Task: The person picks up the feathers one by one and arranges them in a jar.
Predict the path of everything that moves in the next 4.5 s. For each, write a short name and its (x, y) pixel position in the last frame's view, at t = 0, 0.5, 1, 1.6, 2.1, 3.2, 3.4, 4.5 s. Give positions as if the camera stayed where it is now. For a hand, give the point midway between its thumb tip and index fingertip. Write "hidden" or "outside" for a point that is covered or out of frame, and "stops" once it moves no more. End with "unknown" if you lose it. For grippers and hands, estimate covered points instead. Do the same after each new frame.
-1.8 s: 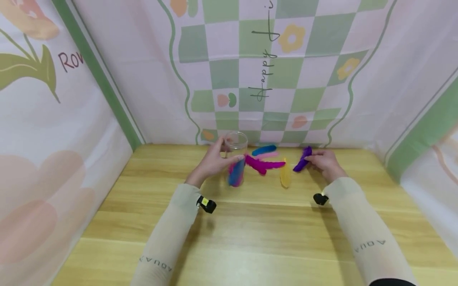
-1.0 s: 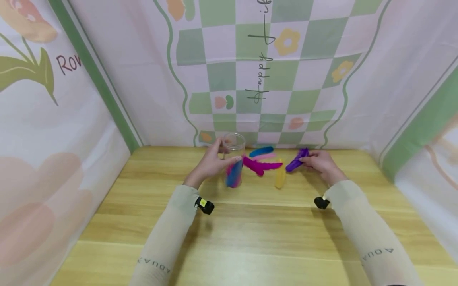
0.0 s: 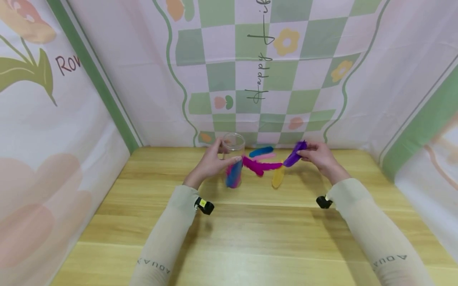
purple feather: (295, 154) (293, 151) (293, 146) (287, 143) (284, 139) (276, 131) (274, 131) (267, 128)
right hand: (307, 150) (306, 145) (306, 141) (301, 137) (297, 134) (287, 126) (286, 125) (280, 122)

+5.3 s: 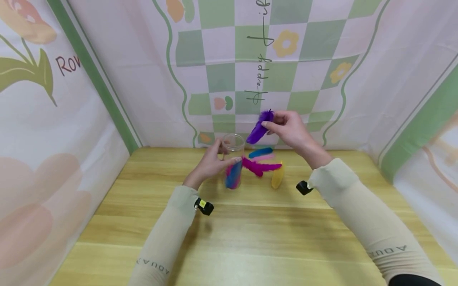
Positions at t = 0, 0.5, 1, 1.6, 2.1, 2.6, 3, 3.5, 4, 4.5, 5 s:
purple feather: (260, 127) (252, 127) (247, 126) (242, 131) (239, 136) (235, 146) (233, 174) stops
right hand: (272, 121) (265, 121) (259, 119) (253, 127) (250, 133) (248, 135) (249, 135) (255, 135) (261, 140) (264, 142) (267, 146)

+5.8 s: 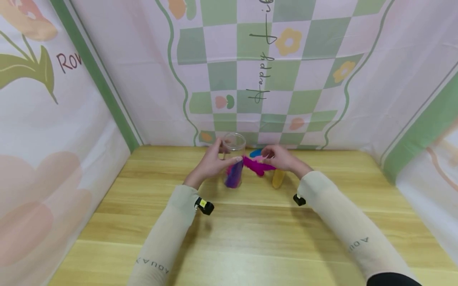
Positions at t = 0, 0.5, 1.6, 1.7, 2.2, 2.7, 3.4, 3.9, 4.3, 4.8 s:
bright magenta feather: (268, 167) (262, 167) (265, 169) (265, 169) (265, 167) (267, 164) (270, 161) (270, 159) (271, 157) (272, 155)
right hand: (272, 158) (273, 162) (274, 167) (274, 166) (274, 164) (277, 162) (279, 160) (279, 157) (280, 155) (281, 153)

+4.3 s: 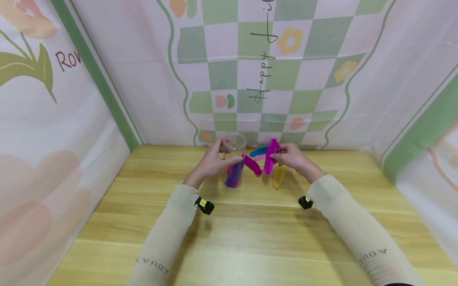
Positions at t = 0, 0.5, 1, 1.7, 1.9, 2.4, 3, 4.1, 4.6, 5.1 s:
bright magenta feather: (271, 156) (273, 155) (271, 152) (270, 148) (270, 148) (269, 146) (267, 137) (261, 129) (256, 126) (250, 123)
right hand: (280, 155) (281, 152) (280, 150) (280, 147) (279, 146) (278, 144) (277, 137) (270, 128) (266, 124) (260, 122)

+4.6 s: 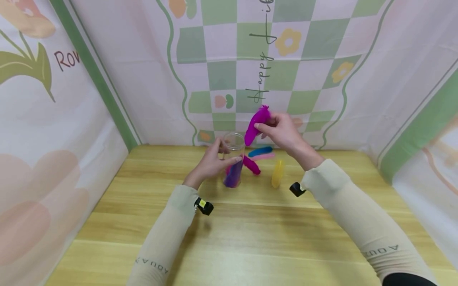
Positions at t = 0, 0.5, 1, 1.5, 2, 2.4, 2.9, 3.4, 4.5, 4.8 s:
bright magenta feather: (256, 126) (250, 122) (243, 129) (239, 138) (236, 141) (230, 167) stops
right hand: (265, 124) (259, 122) (252, 129) (251, 134) (249, 136) (251, 139) (253, 138) (260, 139) (274, 141) (277, 142)

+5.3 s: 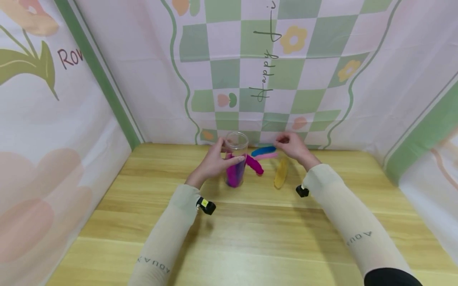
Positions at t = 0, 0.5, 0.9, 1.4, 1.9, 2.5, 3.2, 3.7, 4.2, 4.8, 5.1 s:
right hand: (285, 142) (288, 145) (287, 149) (285, 155) (284, 156) (284, 155) (285, 151) (287, 148) (290, 145) (290, 140) (288, 138)

